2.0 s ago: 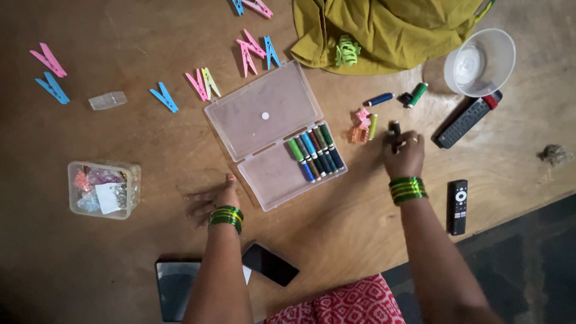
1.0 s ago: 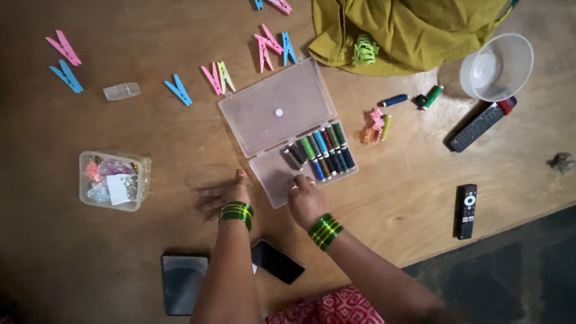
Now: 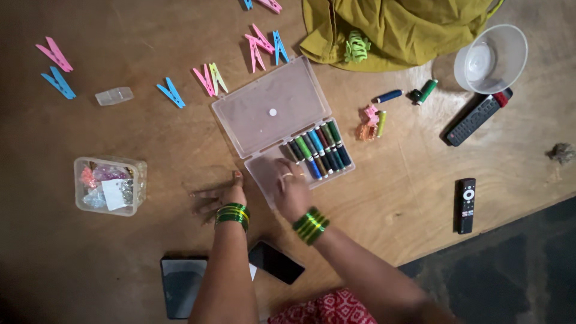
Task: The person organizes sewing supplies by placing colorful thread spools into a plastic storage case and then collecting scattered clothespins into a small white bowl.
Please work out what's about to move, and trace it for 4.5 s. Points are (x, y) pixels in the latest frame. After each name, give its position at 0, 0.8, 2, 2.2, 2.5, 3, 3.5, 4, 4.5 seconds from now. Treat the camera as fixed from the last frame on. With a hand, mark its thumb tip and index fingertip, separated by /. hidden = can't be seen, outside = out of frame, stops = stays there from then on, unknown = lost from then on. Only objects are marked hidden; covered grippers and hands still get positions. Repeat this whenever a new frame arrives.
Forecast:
green thread spool: (427, 91) (420, 105) (338, 149) (301, 179) stops
navy blue thread spool: (389, 96) (389, 96) (344, 152) (308, 174) stops
yellow-green thread spool: (381, 123) (381, 123) (381, 123) (381, 123) (381, 123) (381, 123) (377, 126) (385, 140) (276, 157)
right hand: (281, 184)/(280, 158) (413, 114)/(420, 112) (342, 146)/(347, 149) (303, 179)/(311, 169) (298, 176)/(311, 165) (306, 195)/(301, 186) (379, 141)/(385, 121) (378, 148)/(391, 133) (281, 176)/(284, 156)

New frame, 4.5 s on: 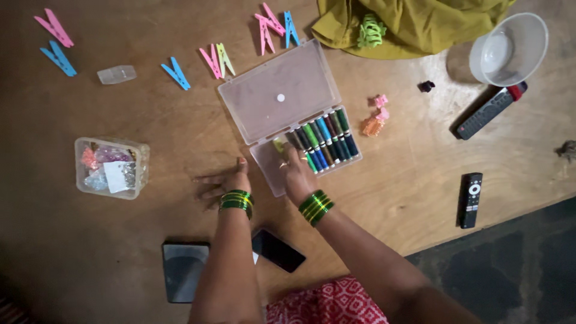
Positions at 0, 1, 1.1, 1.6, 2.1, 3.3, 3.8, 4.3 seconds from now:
clear plastic storage case: (291, 121) (291, 121) (291, 121) (291, 121) (289, 117) (295, 158) (300, 166) (306, 167)
left hand: (245, 157)/(192, 181) (244, 156)/(191, 181) (246, 156)/(193, 179) (246, 153)/(191, 176) (245, 148)/(193, 171) (243, 161)/(191, 184) (247, 170)/(194, 194) (248, 174)/(196, 199)
right hand: (284, 167)/(286, 146) (287, 187)/(283, 162) (279, 189)/(272, 167) (332, 111)/(339, 91) (349, 90)/(345, 81) (350, 167)/(338, 141) (292, 201)/(289, 164) (294, 200)/(290, 170)

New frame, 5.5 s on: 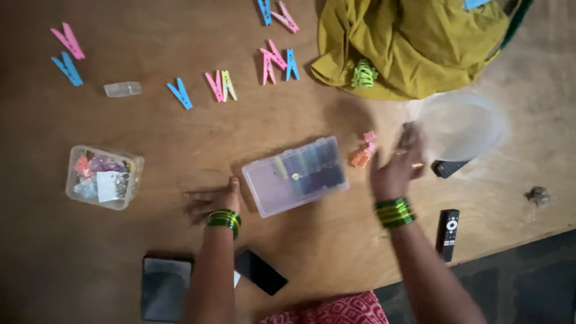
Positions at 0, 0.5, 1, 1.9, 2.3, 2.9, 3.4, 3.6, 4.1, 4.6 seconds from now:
clear plastic storage case: (295, 176) (295, 176) (295, 176) (302, 195) (283, 189) (334, 195) (325, 198) (334, 207) (434, 323) outside
small translucent white bowl: (459, 126) (230, 154) stops
small square container of trinkets: (104, 177) (104, 177) (104, 177) (104, 177) (104, 177) (104, 177) (41, 244) (53, 276) outside outside
left hand: (236, 176)/(182, 196) (244, 192)/(193, 200) (248, 195)/(196, 202) (246, 184)/(193, 193) (234, 181)/(188, 191) (169, 195)/(159, 191) (109, 212)/(125, 206) (113, 238)/(126, 229) outside outside
right hand: (376, 151)/(407, 127) (248, 199)/(249, 184) (285, 160)/(286, 149) (327, 195)/(347, 184) (308, 203)/(320, 198) (365, 227)/(362, 216) (359, 234)/(358, 220) (372, 245)/(368, 229) outside outside

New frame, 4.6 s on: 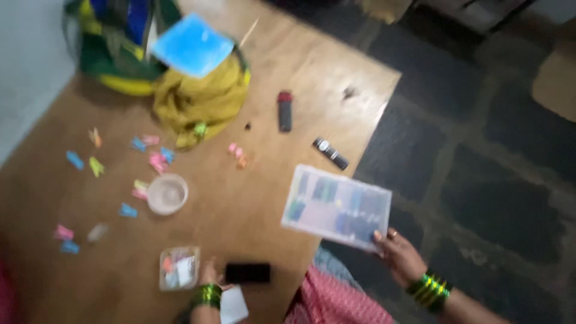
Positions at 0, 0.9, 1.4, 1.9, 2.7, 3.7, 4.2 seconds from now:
clear plastic storage case: (337, 208) (460, 218) (535, 176) outside outside outside outside
left hand: (221, 253)/(222, 245) (379, 191)/(373, 179) (461, 150)/(461, 125) outside outside outside outside
right hand: (380, 231)/(372, 228) (538, 281)/(533, 246) outside/(563, 224) outside outside outside outside

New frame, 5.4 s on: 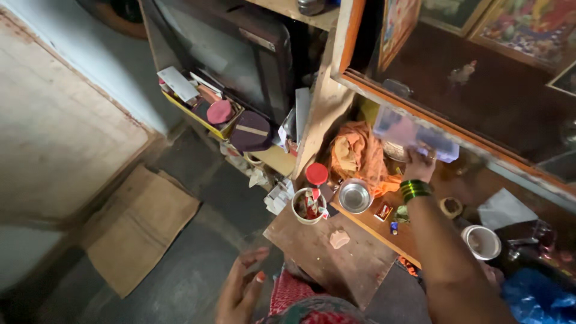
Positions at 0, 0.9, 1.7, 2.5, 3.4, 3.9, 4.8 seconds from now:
left hand: (262, 276)/(263, 255) (257, 282)/(255, 260) (272, 307)/(273, 282) outside/(167, 319) outside outside unknown
right hand: (416, 147)/(423, 141) (407, 162)/(414, 153) (324, 252)/(321, 245) (271, 268)/(265, 259) outside outside outside

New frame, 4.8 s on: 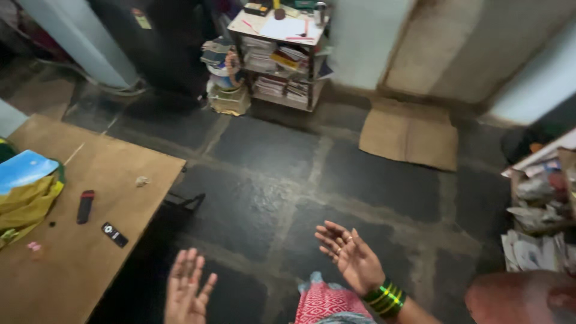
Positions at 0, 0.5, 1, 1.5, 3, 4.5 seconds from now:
left hand: (189, 277)/(174, 254) (165, 277)/(151, 260) (118, 291)/(98, 282) (13, 309)/outside outside outside
right hand: (354, 229)/(326, 223) (314, 174)/(290, 176) (242, 130)/(221, 139) (158, 132)/(141, 142) outside (22, 235)/(21, 232)

